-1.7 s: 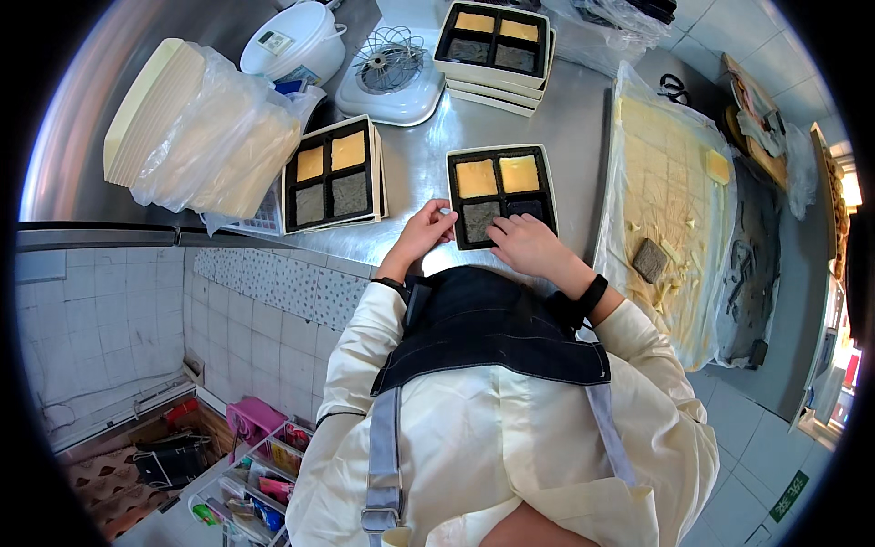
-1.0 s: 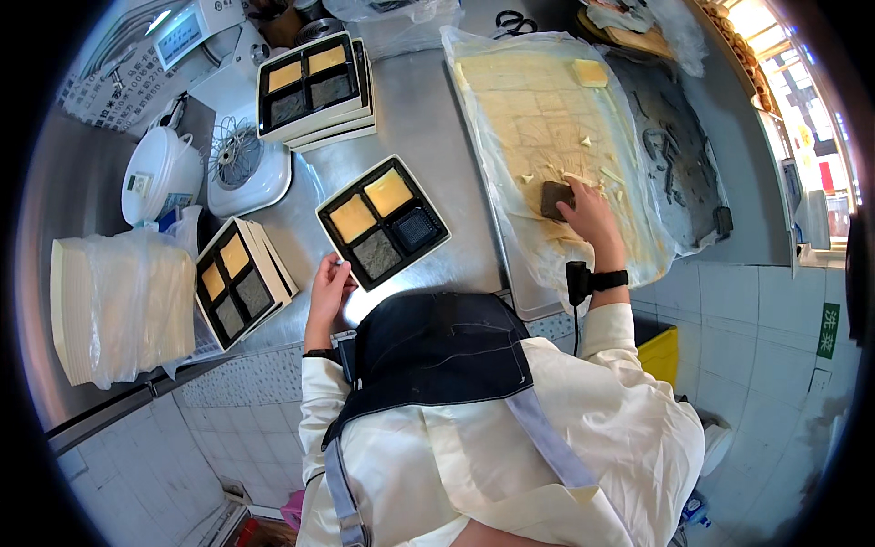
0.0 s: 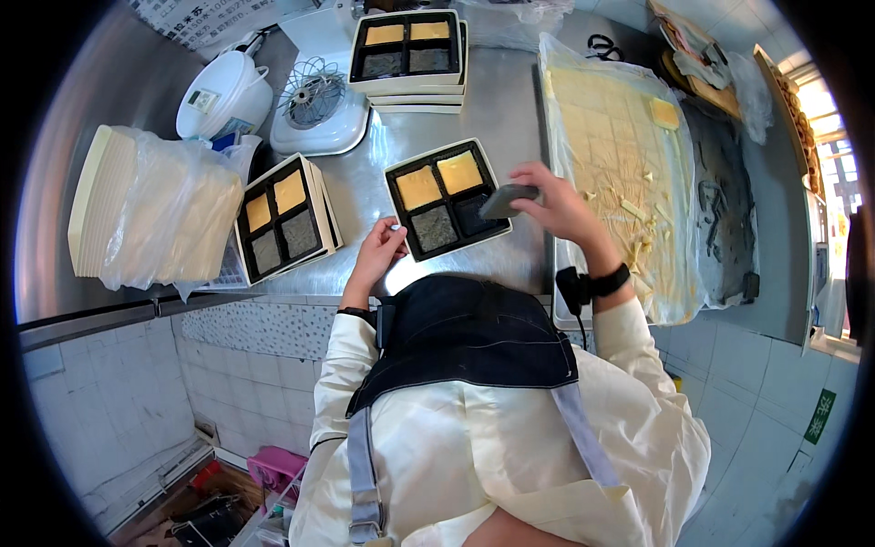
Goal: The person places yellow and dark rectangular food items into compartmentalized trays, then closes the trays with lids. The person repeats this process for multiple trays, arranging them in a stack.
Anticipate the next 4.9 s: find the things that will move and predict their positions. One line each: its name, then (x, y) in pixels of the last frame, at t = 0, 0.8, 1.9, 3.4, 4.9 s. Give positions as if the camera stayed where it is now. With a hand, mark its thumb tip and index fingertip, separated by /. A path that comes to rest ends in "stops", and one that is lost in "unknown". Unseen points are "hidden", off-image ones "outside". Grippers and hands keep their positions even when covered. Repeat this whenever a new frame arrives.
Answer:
dark grey cake square: (507, 201) (470, 207) (471, 201) (475, 209) (432, 43)
cream tray with black insert and cake squares: (448, 198) (448, 198) (448, 198) (444, 196) (401, 30)
left hand: (403, 229)/(400, 221) (407, 230)/(406, 224) (407, 230)/(404, 224) (405, 229)/(404, 223) (259, 239)/(253, 222)
right hand: (516, 205)/(515, 174) (479, 228)/(466, 198) (470, 229)/(468, 211) (495, 229)/(493, 219) (467, 33)/(474, 50)

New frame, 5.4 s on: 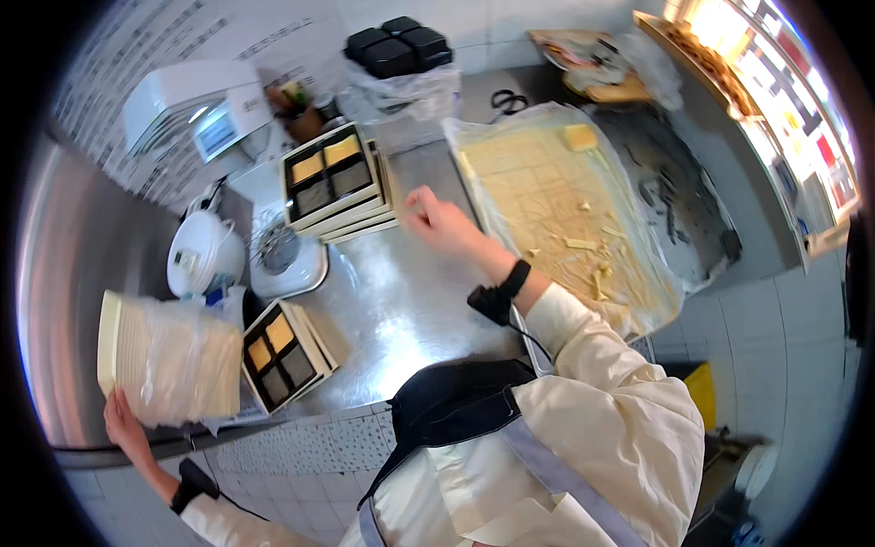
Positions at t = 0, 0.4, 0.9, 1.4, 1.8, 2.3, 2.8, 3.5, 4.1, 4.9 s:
cream square tray: (108, 342) (106, 339) (108, 334) (106, 331) (108, 334) (111, 342) (278, 291) (419, 318) stops
left hand: (118, 392)/(112, 387) (108, 382)/(115, 383) (107, 379)/(108, 386) (106, 379)/(107, 366) (115, 386)/(108, 365) (107, 390)/(96, 369) (282, 403)/(288, 391) (407, 358)/(405, 343) (365, 350)/(367, 340) (378, 357)/(381, 350)
right hand: (412, 218)/(414, 203) (511, 272)/(510, 255) (504, 270)/(496, 267) (518, 273)/(508, 269) (521, 276)/(512, 274) (529, 272)/(520, 266) (512, 263)/(509, 247) (420, 64)/(404, 35) (409, 72)/(373, 49) (420, 66)/(376, 56)

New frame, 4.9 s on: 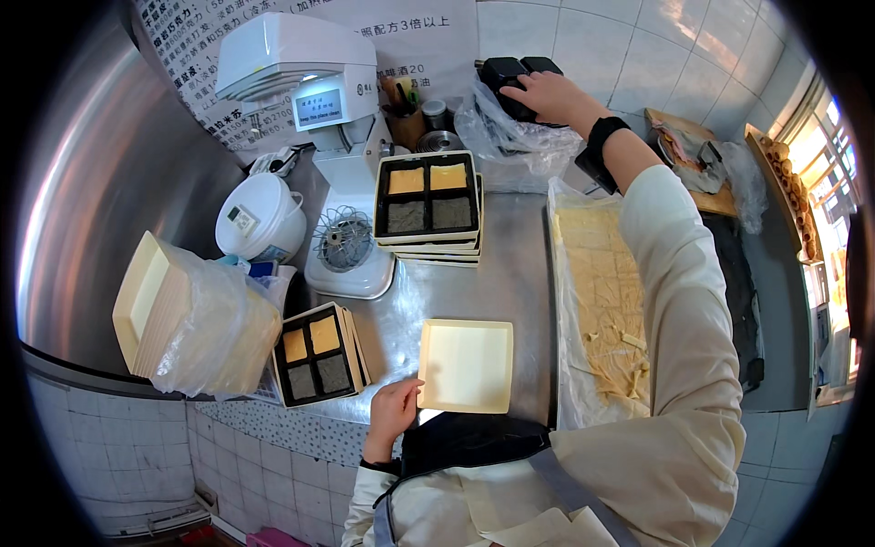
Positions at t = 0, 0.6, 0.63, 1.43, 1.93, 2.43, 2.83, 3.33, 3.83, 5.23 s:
black four-compartment insert: (524, 82) (524, 83) (524, 83) (524, 83) (523, 81) (532, 86) (531, 55) (591, 223) (467, 359) (471, 361)
left hand: (415, 390)/(420, 383) (417, 393)/(422, 387) (417, 393)/(421, 387) (412, 390)/(418, 382) (408, 392)/(414, 385) (402, 387)/(408, 380) (401, 387)/(407, 380) (399, 373)/(406, 358) (415, 373)/(405, 363) (405, 376)/(409, 384)
right hand: (542, 116)/(503, 90) (543, 116)/(507, 95) (542, 116)/(507, 95) (546, 120)/(510, 100) (545, 115)/(507, 90) (545, 105)/(511, 76) (560, 70)/(533, 33) (661, 224)/(664, 211) (504, 327)/(509, 315) (662, 232)/(674, 242)

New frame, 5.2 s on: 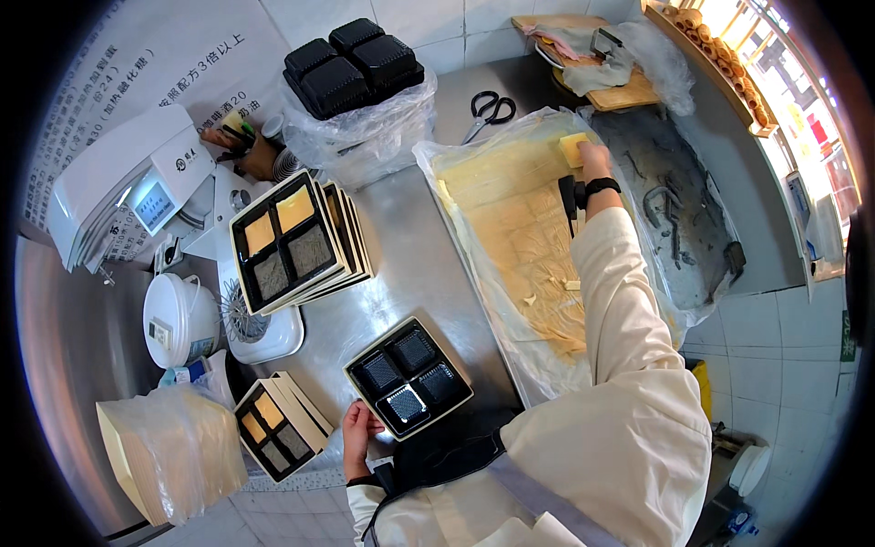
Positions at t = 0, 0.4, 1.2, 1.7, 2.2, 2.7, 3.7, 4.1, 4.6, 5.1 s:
yellow cake square: (573, 149) (560, 153) (507, 260) (509, 278) stops
wide yellow cake strip: hidden hidden (497, 274) (493, 286) (493, 286) (493, 286) (493, 286) (493, 286) (497, 291) (419, 415)
narrow yellow cake strip: hidden hidden (575, 152) (575, 152) (569, 142) (534, 188) hidden hidden hidden (391, 423)
left hand: (364, 403)/(371, 408) (362, 399)/(371, 405) (363, 394)/(373, 394) (362, 398)/(371, 397) (360, 401)/(371, 405) (363, 400)/(373, 403) (366, 393)/(375, 394) (368, 392)/(376, 391) (367, 403)/(376, 398) (420, 397)/(397, 368)
right hand: (580, 145)/(599, 149) (559, 155)/(576, 146) (510, 269)/(510, 241) (542, 248)/(542, 216) (576, 149)/(570, 137) (543, 189)/(540, 179) (505, 267)/(490, 253) (503, 270)/(495, 244) (510, 275)/(509, 262) (418, 364)/(412, 344)

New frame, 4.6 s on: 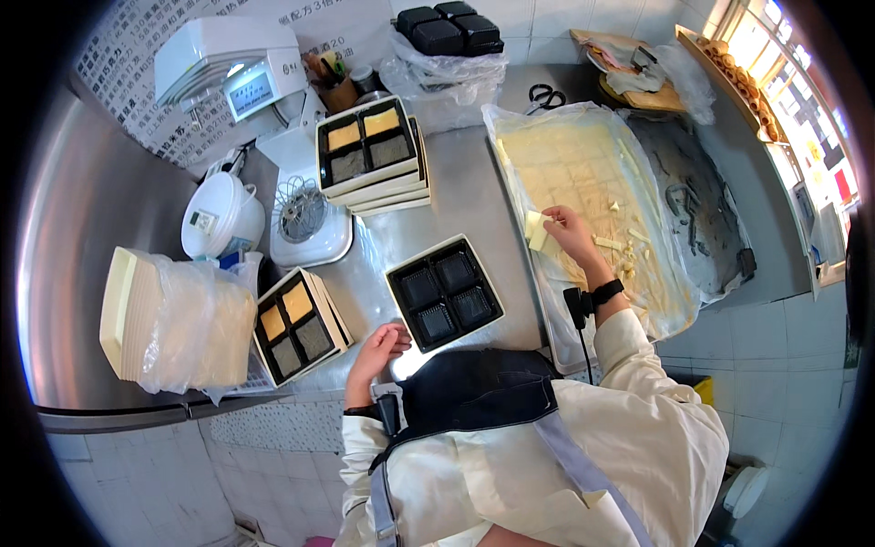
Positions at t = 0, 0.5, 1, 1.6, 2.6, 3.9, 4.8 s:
wide yellow cake strip: (535, 230) (468, 282) (467, 299) (417, 277) (416, 296) (429, 325) (433, 316)
narrow yellow cake strip: hidden (448, 267) (426, 294) (403, 296) (386, 301) (396, 316) (398, 311)
left hand: (393, 327)/(402, 327) (467, 276)/(451, 245) (408, 281)/(429, 271) (381, 299)/(408, 277) (417, 304)/(402, 274) (432, 319)/(410, 286) (430, 320)/(412, 286)
right hand: (545, 224)/(545, 215) (468, 249)/(466, 232) (478, 249)/(461, 250) (438, 296)/(420, 286) (423, 303)/(413, 286) (417, 300)/(408, 294) (537, 231)/(539, 234)

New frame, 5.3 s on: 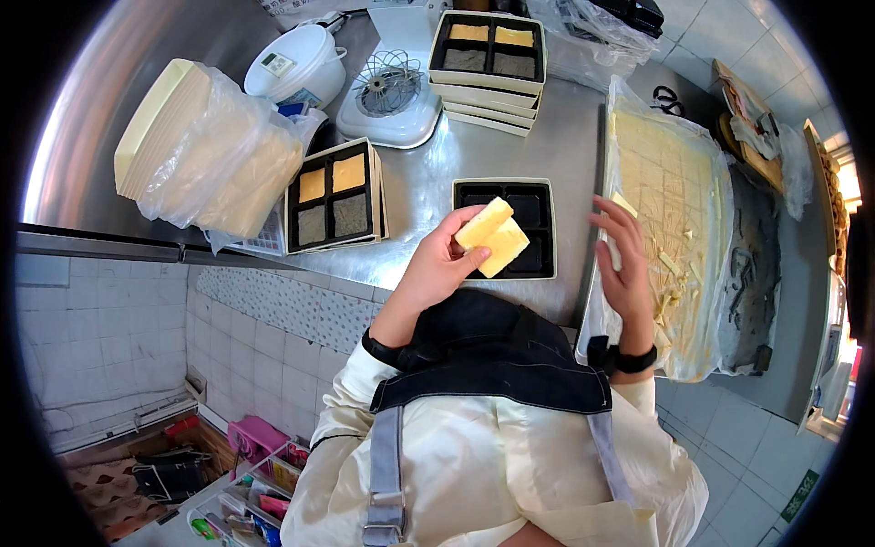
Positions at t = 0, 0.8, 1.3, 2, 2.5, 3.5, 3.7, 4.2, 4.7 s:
wide yellow cake strip: (503, 248) (484, 255) (488, 249) (495, 252) (485, 254) (479, 242) (478, 240) (490, 207) (491, 205)
narrow yellow cake strip: (483, 223) (472, 238) (477, 229) (479, 232) (464, 227) (463, 225) (463, 220) (470, 196) (473, 207)
left hand: (489, 250)/(486, 212) (478, 254)/(480, 217) (477, 253)/(479, 217) (480, 255)/(482, 221) (466, 253)/(466, 221) (446, 217)/(464, 220) (446, 213)/(463, 220) (448, 210)/(452, 208) (452, 233)/(451, 221)
right hand: (603, 242)/(594, 219) (488, 231)/(491, 221) (505, 225)/(513, 216) (501, 222)/(504, 217) (582, 269)/(583, 222) (479, 227)/(471, 214) (477, 227)/(467, 214) (479, 191)/(477, 182) (477, 200)/(473, 188)

